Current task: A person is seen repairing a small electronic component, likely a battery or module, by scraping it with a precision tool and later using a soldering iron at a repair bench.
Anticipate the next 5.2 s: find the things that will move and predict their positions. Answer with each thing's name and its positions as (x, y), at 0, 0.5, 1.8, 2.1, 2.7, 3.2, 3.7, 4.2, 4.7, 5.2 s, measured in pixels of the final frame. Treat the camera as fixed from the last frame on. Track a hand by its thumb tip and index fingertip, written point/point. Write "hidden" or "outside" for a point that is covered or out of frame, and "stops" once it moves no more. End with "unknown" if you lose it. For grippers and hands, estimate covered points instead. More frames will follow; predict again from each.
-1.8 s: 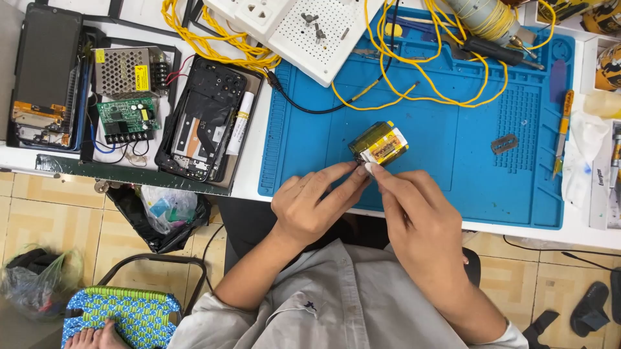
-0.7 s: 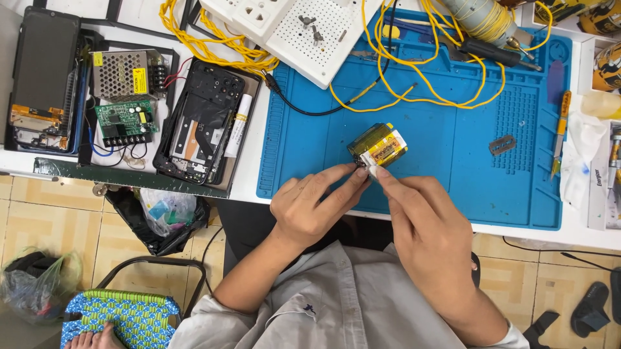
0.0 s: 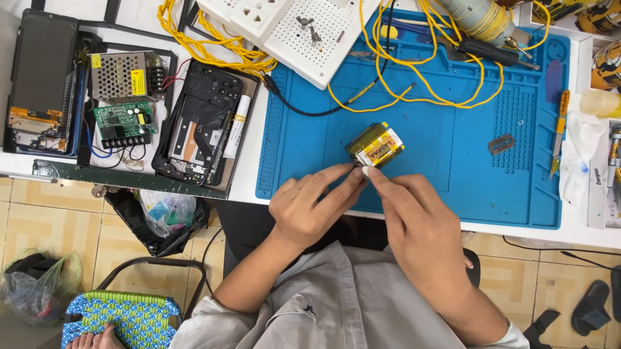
yellow and black taped battery module: (376, 145) (376, 145) (374, 144) (374, 144) (373, 145) (374, 145) (373, 146) (373, 146) (375, 149) (359, 148)
white-headed cleaning brush: (374, 176) (403, 191) (374, 178) (375, 178) (374, 176) (367, 182) (365, 180) (365, 176) (375, 185) outside
right hand: (389, 193)/(371, 172) (404, 195)/(394, 179) (385, 185)/(370, 168) (384, 185)/(371, 172) (384, 183)/(372, 168) (382, 195)/(364, 175) (382, 193)/(361, 174) (381, 190)/(364, 170) (377, 205)/(360, 176) outside

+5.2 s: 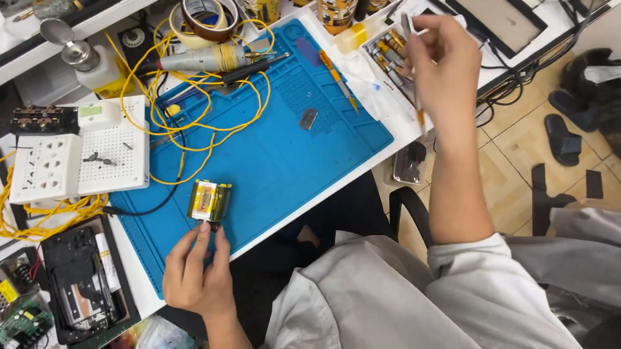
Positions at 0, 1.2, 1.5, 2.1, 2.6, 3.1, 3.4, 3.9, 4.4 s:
white-headed cleaning brush: (413, 76) (393, 79) (393, 79) (393, 79) (393, 79) (393, 79) (393, 79) (393, 79) hidden
scalpel with orange handle: (338, 80) (338, 72) (354, 97) (324, 231) (317, 255) (343, 220) (344, 210) stops
left hand: (217, 225)/(206, 228) (217, 226)/(211, 231) (212, 229)/(205, 228) (304, 295)/(288, 265) (275, 303)/(272, 303) outside outside outside outside
right hand: (415, 39)/(412, 24) (344, 75)/(342, 79) (357, 107)/(351, 101) (306, 256)/(310, 243) (298, 257)/(289, 255) (325, 219)/(322, 211) (326, 208)/(325, 203) (323, 211)/(316, 210) (315, 211)/(317, 203)

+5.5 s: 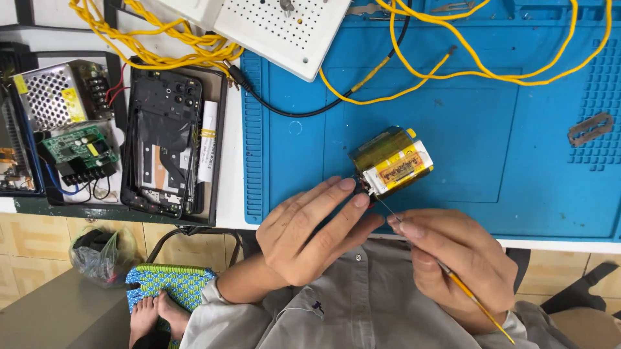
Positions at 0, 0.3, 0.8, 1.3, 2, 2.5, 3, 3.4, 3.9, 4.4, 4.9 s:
yellow and black taped battery module: (392, 162) (387, 166) (388, 165) (390, 167) (416, 181) (419, 189) (417, 194) (419, 201) (420, 205) (422, 206) (424, 208)
scalpel with orange handle: (444, 269) (434, 277) (428, 272) (440, 272) (515, 231) (494, 227) (490, 242) (482, 239) (484, 239) (491, 246) (481, 307)
left hand: (379, 214)/(363, 198) (375, 208)/(361, 199) (370, 204)/(360, 197) (368, 205)/(360, 197) (374, 228)/(380, 219) (388, 225)/(405, 210) (383, 241)/(382, 240) (389, 241)/(397, 245) (392, 240)/(403, 238) (392, 236)/(406, 239) (385, 271)/(393, 229)
right hand: (421, 256)/(409, 227) (404, 256)/(399, 231) (398, 250)/(394, 226) (412, 258)/(402, 231) (465, 219)/(489, 195) (422, 225)/(478, 212) (420, 234)/(472, 230) (423, 229)/(470, 235) (424, 231)/(469, 235) (439, 236)/(474, 233) (463, 303)/(452, 262)

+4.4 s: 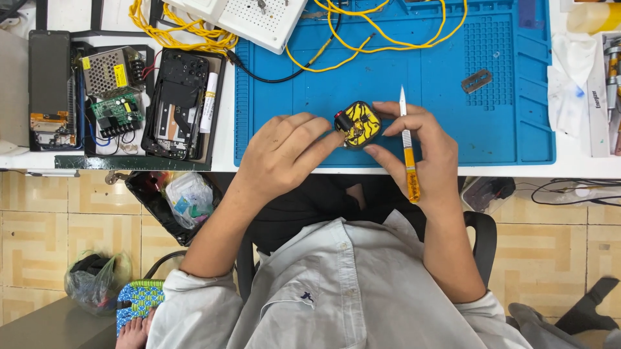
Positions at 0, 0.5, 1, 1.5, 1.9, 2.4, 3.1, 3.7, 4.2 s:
scalpel with orange handle: (408, 145) (409, 198) (391, 190) (388, 190) (393, 189) (392, 190) (404, 179) outside (529, 109)
left hand: (334, 135)/(342, 133) (334, 171)/(342, 148) (324, 155)/(345, 146) (324, 154)/(344, 144) (322, 154)/(344, 146) (318, 154)/(341, 147) (321, 152)/(346, 148) (321, 161)/(319, 172) (325, 158)/(338, 167)
right hand: (372, 144)/(393, 135) (394, 191)/(387, 168) (371, 179)/(370, 165) (366, 176)/(365, 163) (371, 174)/(368, 164) (368, 170)/(364, 160) (377, 160)/(370, 149) outside (572, 80)/(566, 59)

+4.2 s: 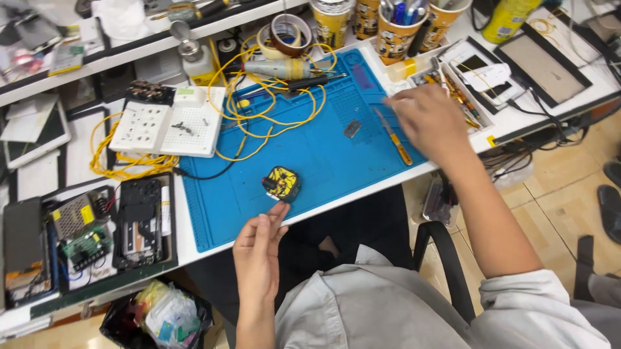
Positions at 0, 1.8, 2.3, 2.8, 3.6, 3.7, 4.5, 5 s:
white-headed cleaning brush: hidden hidden (290, 200) (284, 201) (276, 209) (282, 202) (270, 215) (406, 89)
left hand: (262, 216)/(276, 220) (288, 209)/(263, 204) (252, 228)/(266, 203) (244, 223)/(271, 201) (241, 220)/(275, 200) (242, 220)/(276, 200) (245, 220)/(274, 202) (249, 220)/(276, 199)

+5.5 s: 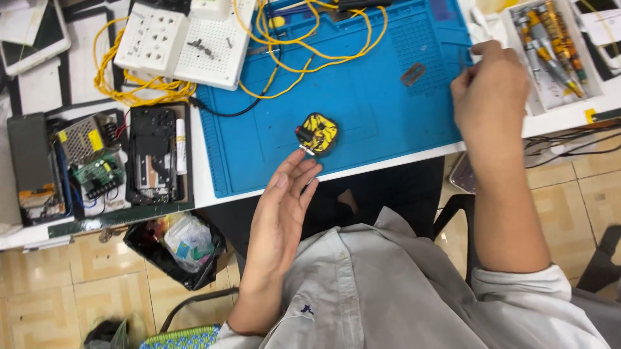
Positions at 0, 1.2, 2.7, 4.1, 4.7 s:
scalpel with orange handle: (462, 70) (359, 179) (348, 183) (351, 178) (346, 182)
right hand: (470, 74)/(472, 54) (345, 177)/(331, 169) (327, 171)/(321, 161) (329, 166)/(323, 156) (325, 166)/(319, 156)

